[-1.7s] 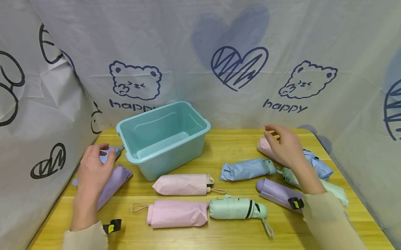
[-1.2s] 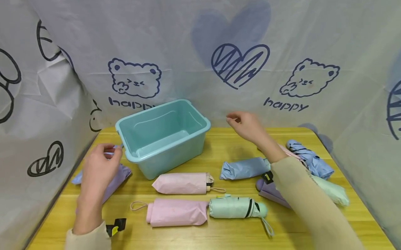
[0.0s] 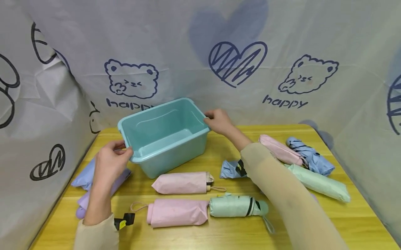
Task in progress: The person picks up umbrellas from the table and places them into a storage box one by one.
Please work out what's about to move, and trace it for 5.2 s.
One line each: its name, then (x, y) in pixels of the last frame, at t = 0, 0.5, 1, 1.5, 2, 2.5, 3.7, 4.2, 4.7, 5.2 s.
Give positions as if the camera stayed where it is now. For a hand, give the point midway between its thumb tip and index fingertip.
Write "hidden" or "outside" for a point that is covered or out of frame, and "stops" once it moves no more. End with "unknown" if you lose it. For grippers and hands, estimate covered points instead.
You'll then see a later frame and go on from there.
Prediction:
teal plastic storage box: (166, 136) (183, 134) (203, 131) (209, 129) stops
left hand: (130, 144) (147, 136) (165, 126) (173, 123) (173, 123) (173, 123) (136, 132) (116, 159) (117, 179) (116, 179)
right hand: (202, 117) (219, 120) (238, 122) (244, 121) stops

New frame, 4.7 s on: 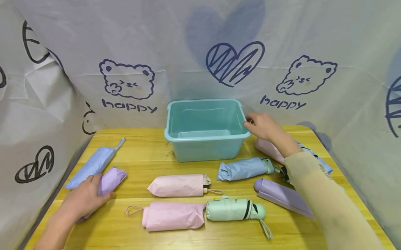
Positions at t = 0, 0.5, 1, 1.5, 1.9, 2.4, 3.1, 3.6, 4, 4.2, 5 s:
lavender folded umbrella: (102, 190) (101, 191) (103, 190) (108, 182) (114, 168) (126, 152) (140, 127) (163, 112) (182, 105) (188, 104) (204, 119)
left hand: (112, 181) (111, 181) (113, 179) (117, 171) (123, 158) (134, 143) (148, 121) (170, 110) (188, 105) (194, 104) unknown

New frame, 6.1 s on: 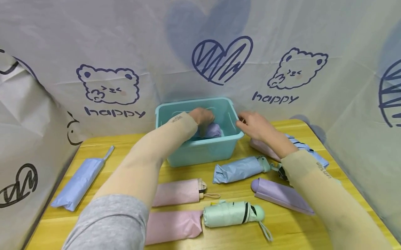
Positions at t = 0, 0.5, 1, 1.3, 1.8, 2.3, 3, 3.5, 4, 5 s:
left hand: (202, 130) (200, 127) (205, 123) (201, 111) (184, 108) (145, 107) (109, 141) (96, 160) (92, 169) (93, 169)

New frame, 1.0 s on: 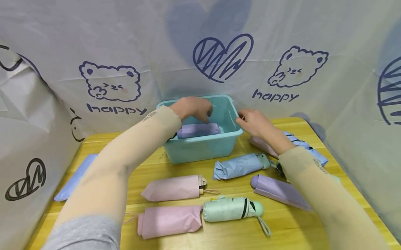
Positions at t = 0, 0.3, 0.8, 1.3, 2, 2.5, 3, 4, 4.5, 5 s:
periwinkle blue sleeved umbrella: (77, 177) (77, 177) (77, 177) (77, 177) (77, 177) (77, 177) (77, 182) (77, 181) (78, 179) (80, 168)
left hand: (206, 121) (202, 108) (185, 105) (147, 104) (111, 138) (98, 157) (94, 165) (95, 166) (93, 163) (94, 154)

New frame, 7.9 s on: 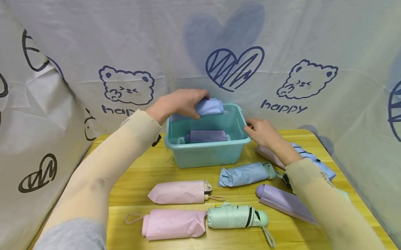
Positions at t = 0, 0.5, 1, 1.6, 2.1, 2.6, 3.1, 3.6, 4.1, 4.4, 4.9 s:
periwinkle blue sleeved umbrella: (197, 110) (207, 117) (206, 129) (206, 136) (205, 139) hidden hidden hidden hidden hidden hidden
left hand: (203, 109) (212, 118) (214, 129) (213, 136) (214, 138) (212, 140) (219, 130) (216, 120) (202, 120) (191, 126) (181, 143)

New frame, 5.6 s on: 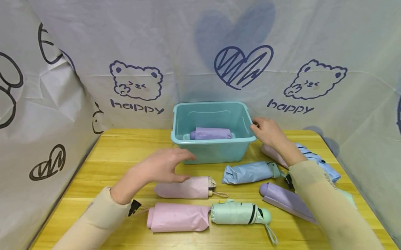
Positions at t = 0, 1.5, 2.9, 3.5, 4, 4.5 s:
pale pink umbrella with cream handle: (184, 187) (185, 189) (188, 169) (192, 152) (199, 136) (205, 123)
left hand: (192, 166) (192, 184) (193, 166) (197, 152) (202, 136) (208, 124)

